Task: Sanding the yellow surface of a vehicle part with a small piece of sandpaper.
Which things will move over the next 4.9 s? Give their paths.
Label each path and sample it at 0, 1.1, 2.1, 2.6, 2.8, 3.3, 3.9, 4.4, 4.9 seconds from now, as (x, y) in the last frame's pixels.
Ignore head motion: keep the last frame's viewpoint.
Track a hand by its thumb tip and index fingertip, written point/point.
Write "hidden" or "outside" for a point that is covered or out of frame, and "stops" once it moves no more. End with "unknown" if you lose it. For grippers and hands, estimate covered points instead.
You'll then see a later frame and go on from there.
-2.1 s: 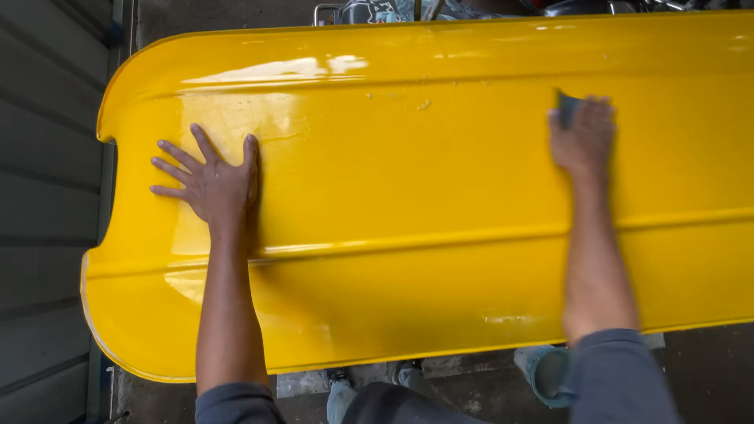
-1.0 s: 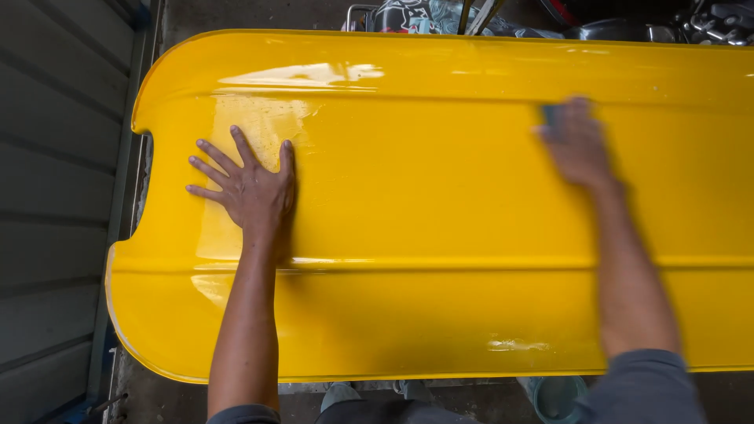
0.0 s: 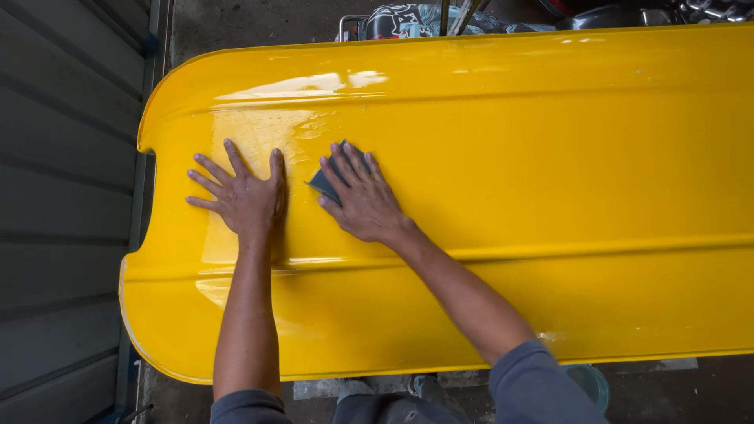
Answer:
small dark teal piece of sandpaper: (332, 177) (386, 194) (447, 113) (503, 98) (309, 118) (463, 115) (603, 127) (612, 152) (665, 198)
left hand: (277, 154)/(225, 141) (282, 151)/(230, 139) (279, 162)/(228, 150) (270, 160)/(216, 149) (270, 158)/(216, 147) (271, 160)/(219, 149) (262, 160)/(214, 147) (252, 160)/(200, 146) (288, 168)/(227, 149)
right hand: (338, 193)/(346, 152) (398, 208)/(421, 167) (450, 138)/(457, 130) (495, 107)/(498, 108) (310, 136)/(309, 123) (443, 133)/(443, 115) (548, 138)/(580, 115) (557, 173)/(580, 142) (630, 215)/(644, 188)

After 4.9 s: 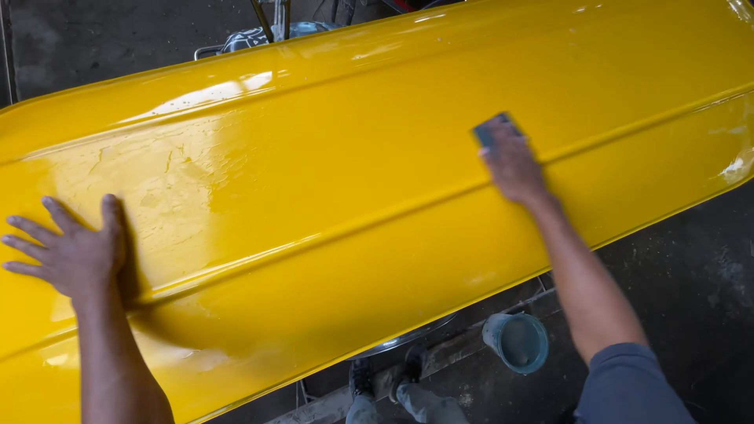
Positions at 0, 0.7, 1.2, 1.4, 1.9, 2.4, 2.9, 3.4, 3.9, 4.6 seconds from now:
small dark teal piece of sandpaper: (495, 131) (650, 64) (620, 50) (681, 24) (567, 47) (414, 109) (381, 114) (502, 66) (606, 45) (481, 58)
left hand: (120, 197)/(52, 196) (333, 113)/(276, 110) (330, 118)/(273, 117) (329, 120)/(270, 119) (318, 124)/(259, 122) (314, 126)/(252, 123) (310, 124)/(249, 120) (315, 120)/(254, 116) (314, 118)/(253, 113) (310, 125)/(249, 121)
right hand: (474, 154)/(479, 127) (585, 82)/(597, 59) (594, 77)/(595, 53) (630, 39)/(641, 22) (545, 77)/(544, 53) (420, 140)/(410, 107) (421, 125)/(421, 97) (494, 86)/(498, 66) (567, 62)/(576, 48) (478, 86)/(476, 65)

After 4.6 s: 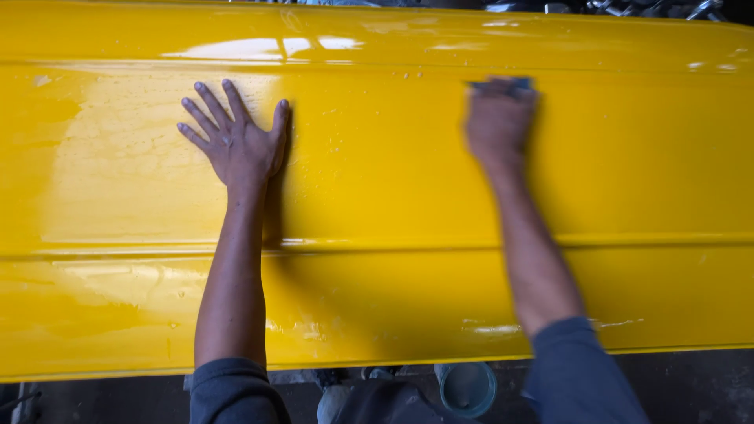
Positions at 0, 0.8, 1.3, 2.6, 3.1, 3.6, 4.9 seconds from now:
small dark teal piece of sandpaper: (504, 88) (374, 84) (328, 137) (507, 189) (503, 165) (475, 168) (370, 186)
left hand: (284, 102)/(221, 77) (271, 105)/(222, 80) (280, 102)/(226, 79) (431, 156)/(419, 118) (433, 153)/(405, 118) (424, 154)/(401, 124) (327, 201)/(299, 177)
right hand: (490, 118)/(498, 94) (365, 117)/(369, 82) (358, 161)/(359, 131) (491, 203)/(493, 191) (501, 182)/(506, 173) (473, 196)/(477, 179) (385, 222)/(373, 203)

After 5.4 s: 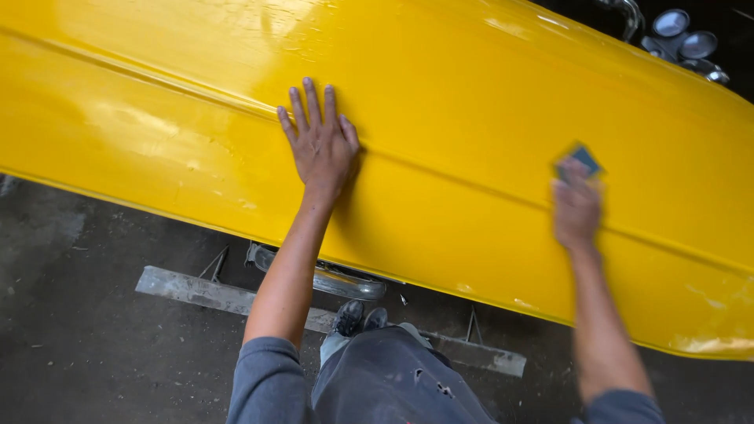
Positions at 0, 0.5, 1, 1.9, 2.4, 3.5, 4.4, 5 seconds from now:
small dark teal piece of sandpaper: (578, 166) (623, 180) (522, 116) (630, 130) (657, 141) (591, 81) (735, 244) outside
left hand: (343, 122)/(329, 89) (337, 119)/(322, 89) (343, 113)/(326, 84) (336, 107)/(318, 76) (334, 107)/(316, 76) (329, 99)/(311, 70) (353, 96)/(315, 65) (641, 204)/(635, 156)
right hand: (557, 189)/(562, 171) (584, 191)/(596, 173) (494, 140)/(501, 114) (581, 149)/(582, 132) (606, 140)/(609, 132) (559, 104)/(563, 88) (707, 248)/(711, 236) (746, 245)/(746, 232)

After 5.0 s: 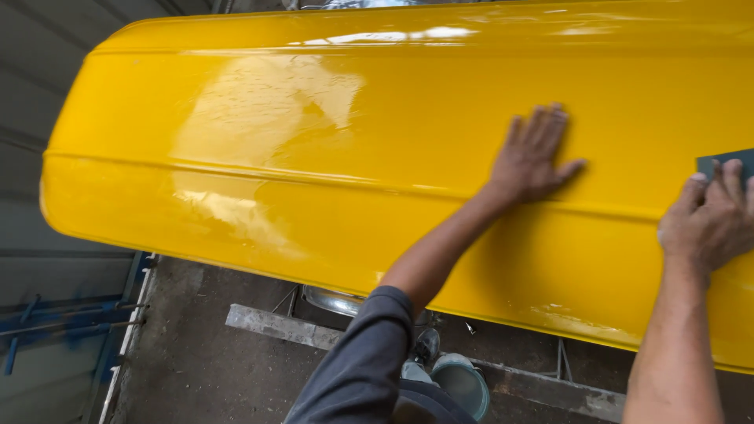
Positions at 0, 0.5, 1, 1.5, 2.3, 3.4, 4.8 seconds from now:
small dark teal piece of sandpaper: (727, 172) (660, 174) (522, 154) (269, 116) (154, 127) (189, 127) (351, 79)
left hand: (573, 160)/(552, 109) (286, 129)/(252, 109) (213, 135)/(192, 114) (230, 135)/(212, 115) (160, 153)/(151, 124) (203, 141)/(203, 106) (354, 104)/(349, 76)
right hand: (700, 180)/(709, 164) (597, 181)/(609, 168) (482, 162)/(494, 149) (268, 121)/(275, 128) (450, 106)/(517, 96) (429, 148)/(451, 137) (431, 169)/(446, 157)

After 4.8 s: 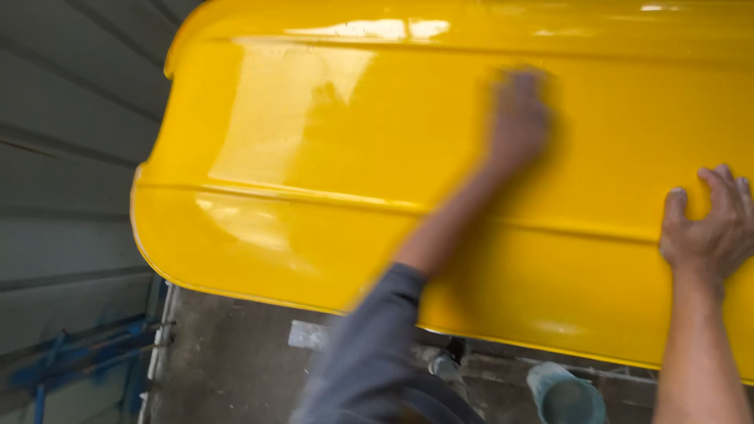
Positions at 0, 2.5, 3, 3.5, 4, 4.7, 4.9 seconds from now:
small dark teal piece of sandpaper: (524, 92) (316, 132) (338, 158) (518, 121) (490, 116) (511, 132) (296, 104)
left hand: (525, 121)/(521, 89) (332, 160)/(328, 140) (354, 178)/(340, 154) (521, 138)/(516, 107) (505, 134)/(490, 100) (507, 143)/(493, 106) (316, 125)/(308, 106)
right hand: (680, 200)/(701, 185) (609, 205)/(649, 175) (593, 224)/(624, 193) (586, 231)/(615, 195) (590, 226)/(617, 197) (587, 229)/(613, 197) (594, 229)/(621, 200)

